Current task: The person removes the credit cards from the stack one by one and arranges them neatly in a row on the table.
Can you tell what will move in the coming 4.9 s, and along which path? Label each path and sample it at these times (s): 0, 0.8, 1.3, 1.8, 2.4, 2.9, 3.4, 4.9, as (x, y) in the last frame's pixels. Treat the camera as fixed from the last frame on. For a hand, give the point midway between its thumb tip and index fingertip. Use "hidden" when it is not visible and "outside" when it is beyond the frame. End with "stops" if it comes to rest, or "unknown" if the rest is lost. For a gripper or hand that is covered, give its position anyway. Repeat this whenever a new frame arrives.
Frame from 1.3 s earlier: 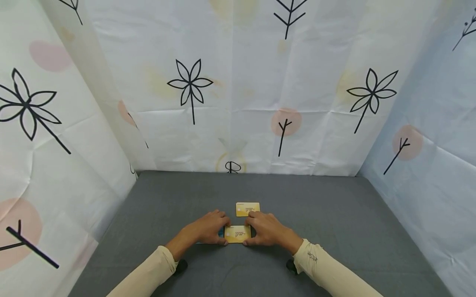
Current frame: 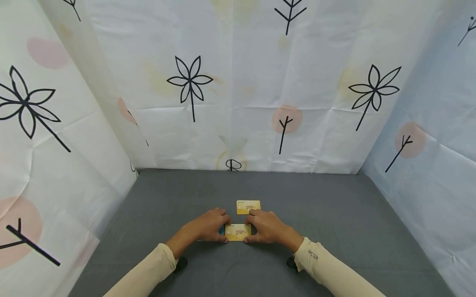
left hand: (228, 235) (229, 232) (232, 225) (236, 217) (240, 211) stops
right hand: (244, 236) (244, 235) (247, 226) (252, 216) (255, 210) stops

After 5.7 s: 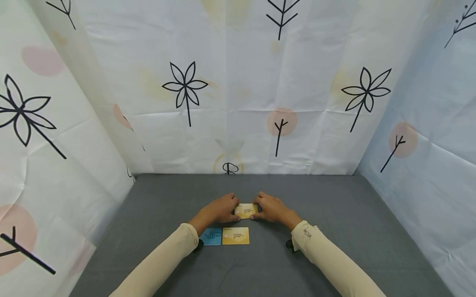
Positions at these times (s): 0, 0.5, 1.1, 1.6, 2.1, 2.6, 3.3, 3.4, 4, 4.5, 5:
yellow credit card: (246, 211) (246, 211) (246, 210) (246, 209) (247, 208) (248, 208) (250, 211) (250, 212) (251, 216) (251, 218) (252, 219)
left hand: (238, 214) (238, 214) (238, 214) (239, 213) (240, 213) (240, 212) (241, 215) (241, 216) (242, 219) (242, 222) (244, 223)
right hand: (250, 213) (250, 213) (250, 211) (250, 210) (250, 210) (251, 210) (253, 213) (253, 214) (255, 217) (255, 220) (257, 222)

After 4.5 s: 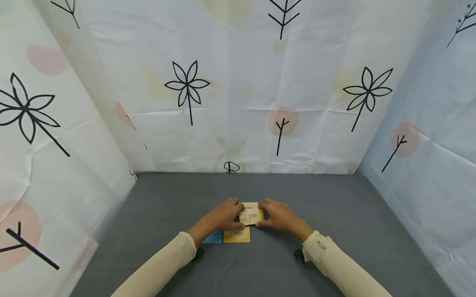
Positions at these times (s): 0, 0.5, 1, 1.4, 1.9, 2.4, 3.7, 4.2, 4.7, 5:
yellow credit card: (251, 216) (253, 218) (254, 220) (255, 222) (255, 222) (257, 224) (260, 226) (263, 228) stops
left hand: (243, 220) (245, 221) (246, 223) (247, 224) (247, 225) (248, 227) (252, 230) (254, 231) stops
right hand: (256, 218) (258, 221) (258, 223) (259, 224) (260, 225) (262, 227) (265, 230) (268, 232) stops

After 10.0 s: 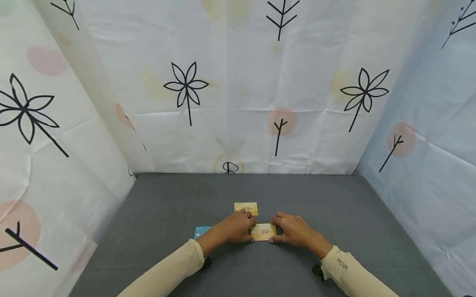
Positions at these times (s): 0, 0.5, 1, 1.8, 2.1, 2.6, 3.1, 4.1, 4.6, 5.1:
left hand: (254, 236) (254, 236) (253, 236) (254, 236) (253, 236) (253, 236) (253, 236) (250, 229) (244, 221) (240, 215)
right hand: (269, 236) (269, 235) (268, 235) (268, 235) (268, 235) (268, 235) (268, 235) (265, 228) (259, 219) (253, 213)

